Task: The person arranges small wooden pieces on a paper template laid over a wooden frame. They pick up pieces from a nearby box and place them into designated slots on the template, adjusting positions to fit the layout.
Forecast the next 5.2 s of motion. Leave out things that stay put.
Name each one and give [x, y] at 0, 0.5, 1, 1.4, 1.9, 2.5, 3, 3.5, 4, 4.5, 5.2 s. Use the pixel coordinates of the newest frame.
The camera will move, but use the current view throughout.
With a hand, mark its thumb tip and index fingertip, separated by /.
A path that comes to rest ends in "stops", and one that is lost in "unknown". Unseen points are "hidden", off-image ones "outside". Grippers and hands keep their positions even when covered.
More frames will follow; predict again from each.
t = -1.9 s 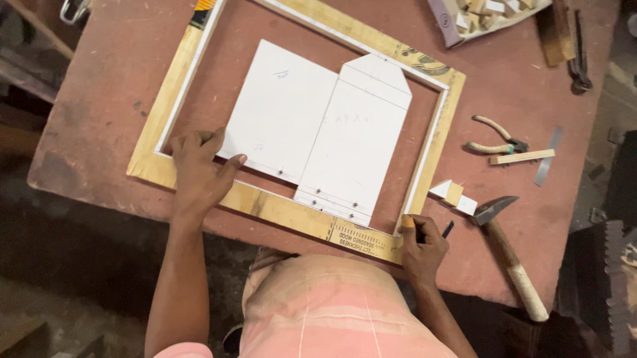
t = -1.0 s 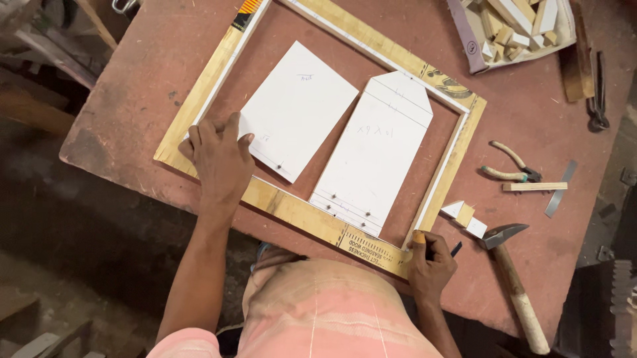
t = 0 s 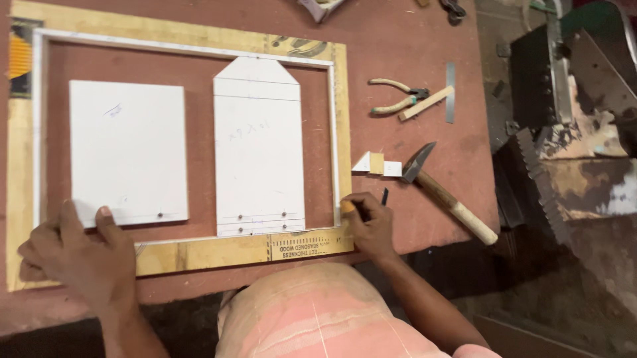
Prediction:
bundle of wooden strips: hidden hidden outside outside outside outside outside [278, 53] [238, 138] [231, 164] [204, 183]
left hand: [105, 232]/[81, 226] [104, 215]/[73, 217] [71, 206]/[58, 212] [79, 211]/[60, 216] [67, 201]/[53, 205] [70, 205]/[59, 214] [98, 173]/[69, 163] [303, 63]/[290, 42] [247, 129]/[246, 112] [232, 160]/[227, 142] [226, 193]/[208, 163]
right hand: [346, 204]/[346, 201] [308, 52]/[309, 36] outside outside outside outside outside [299, 6]/outside [335, 14]/[338, 27] outside outside

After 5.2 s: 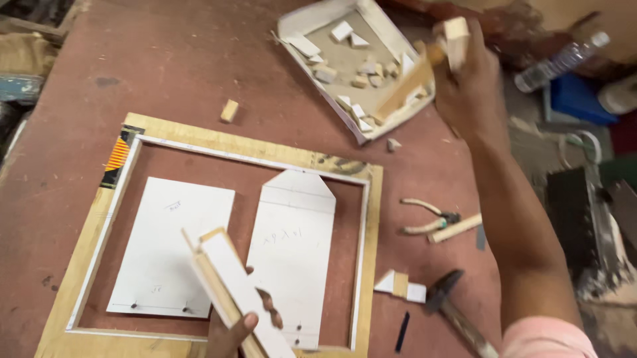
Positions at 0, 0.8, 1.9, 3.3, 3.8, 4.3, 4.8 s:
white-faced wooden strip with a pencil line: hidden hidden [418, 295] [318, 261] [361, 255] [370, 259] [368, 258]
bundle of wooden strips: [237, 296] [409, 305] [431, 309] stops
left hand: [256, 311]/[244, 271] [425, 344]/[409, 282] [277, 335]/[275, 320] [308, 295]/[296, 264] [365, 265]/[370, 265] [359, 259]/[375, 250] [373, 324]/[370, 259]
right hand: [441, 65]/[448, 49] [444, 293]/[451, 273] [436, 339]/[437, 309] [411, 330]/[458, 301] [410, 322]/[452, 293] stops

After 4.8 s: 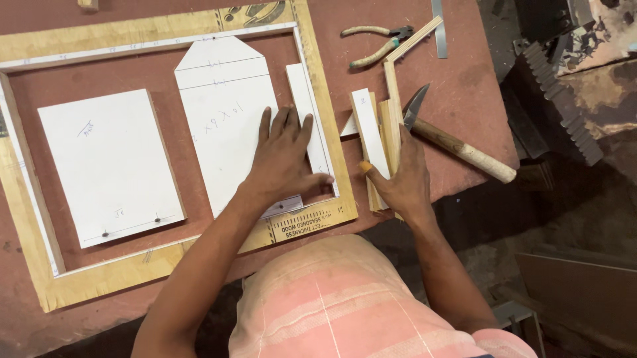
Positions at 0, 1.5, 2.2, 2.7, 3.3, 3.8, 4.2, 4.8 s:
white-faced wooden strip: [371, 142] [371, 142] [373, 148] [375, 155] [84, 182] outside outside [22, 183]
white-faced wooden strip: [390, 147] [390, 147] [400, 159] [400, 151] [400, 154] [404, 147] [404, 149] [403, 153]
left hand: [326, 180]/[305, 118] [325, 146]/[297, 70] [348, 154]/[367, 119] [353, 161]/[364, 141] [82, 184]/[47, 179] outside outside [38, 197]/outside
right hand: [363, 168]/[400, 124] [367, 164]/[402, 122] [403, 154]/[414, 133] [411, 150]/[418, 140] [406, 128]/[411, 122] stops

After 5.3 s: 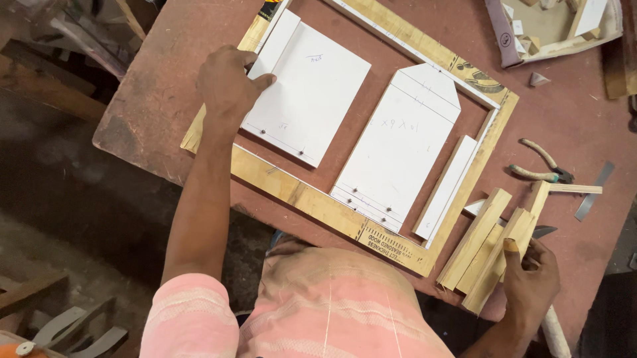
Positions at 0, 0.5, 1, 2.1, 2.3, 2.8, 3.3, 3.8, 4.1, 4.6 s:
rectangular white board: [307, 94] [307, 94] [307, 94] [282, 73] [288, 83] stops
white-faced wooden strip: [267, 62] [271, 69] [317, 62] [323, 85] [330, 100] [341, 114] [327, 99] [325, 109] stops
white-faced wooden strip: [498, 261] [498, 261] [496, 260] [494, 261] [492, 262] [497, 274] [500, 265] [516, 242] [499, 235] [496, 235]
white-faced wooden strip: [474, 240] [474, 240] [474, 240] [474, 240] [474, 240] [474, 240] [474, 240] [491, 267] [480, 265] [492, 267]
narrow white-faced wooden strip: [533, 207] [533, 207] [533, 207] [533, 207] [533, 207] [533, 207] [537, 249] [528, 251] stops
short white-faced wooden strip: [480, 259] [480, 259] [480, 259] [480, 259] [480, 259] [480, 259] [480, 259] [485, 251] [464, 241] [464, 241]
left hand: [271, 82]/[253, 61] [276, 85]/[256, 76] [313, 86]/[304, 61] [326, 109]/[321, 66] [325, 106]/[326, 79] [340, 123]/[341, 99] [349, 129]/[345, 116] [425, 258]/[439, 245] [421, 264]/[432, 251] [424, 228]/[439, 213]
right hand: [508, 241]/[526, 241] [506, 239]/[528, 241] [504, 239]/[526, 240] [503, 239]/[526, 241] [501, 241]/[523, 243] [503, 253]/[520, 250] [517, 274]/[541, 270] [525, 280]/[509, 249] [501, 263]/[496, 250] [514, 275]/[501, 256]

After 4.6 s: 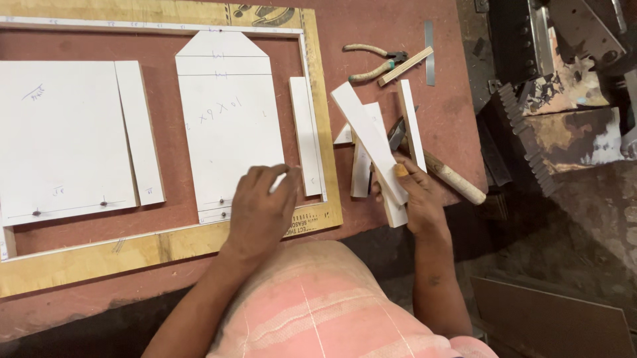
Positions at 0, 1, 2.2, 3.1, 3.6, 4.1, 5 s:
white-faced wooden strip: [370, 142] [160, 137] [290, 141] [285, 147] [281, 152] [281, 137] [281, 137]
white-faced wooden strip: [386, 169] [373, 149] stops
left hand: [296, 188]/[298, 167] [140, 169]/[124, 148] [289, 126]/[288, 84] [293, 126]/[300, 72] [282, 138]/[276, 93] [138, 159]/[82, 129] [208, 192]/[195, 169]
right hand: [400, 168]/[385, 157] [366, 163]/[385, 138] [292, 208]/[293, 178] [299, 203]/[294, 178] [322, 195]/[319, 175] [360, 159]/[365, 147] [412, 155]/[418, 142]

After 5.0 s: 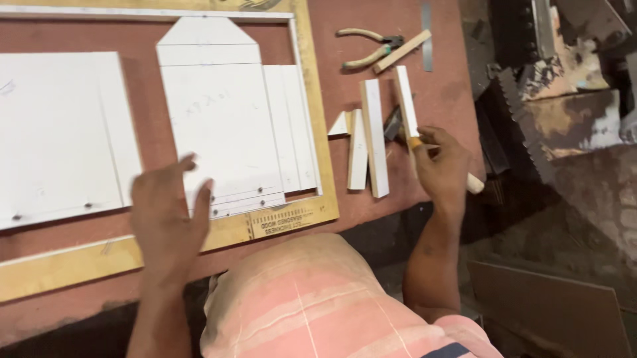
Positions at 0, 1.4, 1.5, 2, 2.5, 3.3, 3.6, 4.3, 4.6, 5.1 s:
white-faced wooden strip: [119, 127] [119, 127] [119, 127] [119, 127] [119, 127] [119, 127] [119, 127] [122, 137] [125, 136] [130, 147]
white-faced wooden strip: [374, 138] [206, 163] [158, 142] [157, 130] [152, 130] [129, 153] stops
narrow white-faced wooden strip: [407, 114] [410, 116] [410, 116] [410, 116] [408, 115] outside outside outside stops
left hand: [207, 184]/[192, 161] [212, 214]/[187, 197] [181, 200]/[156, 181] [178, 181]/[147, 171] [179, 183]/[149, 173] [35, 241]/outside outside [4, 222]/outside [6, 223]/outside [7, 220]/outside
right hand: [414, 141]/[420, 127] [336, 171]/[352, 147] [356, 153]/[371, 137] [439, 134]/[448, 120] [422, 132]/[431, 122] [135, 170]/[125, 153] [15, 68]/outside [37, 88]/[25, 66] [36, 88]/[20, 63] [61, 105]/[53, 57]

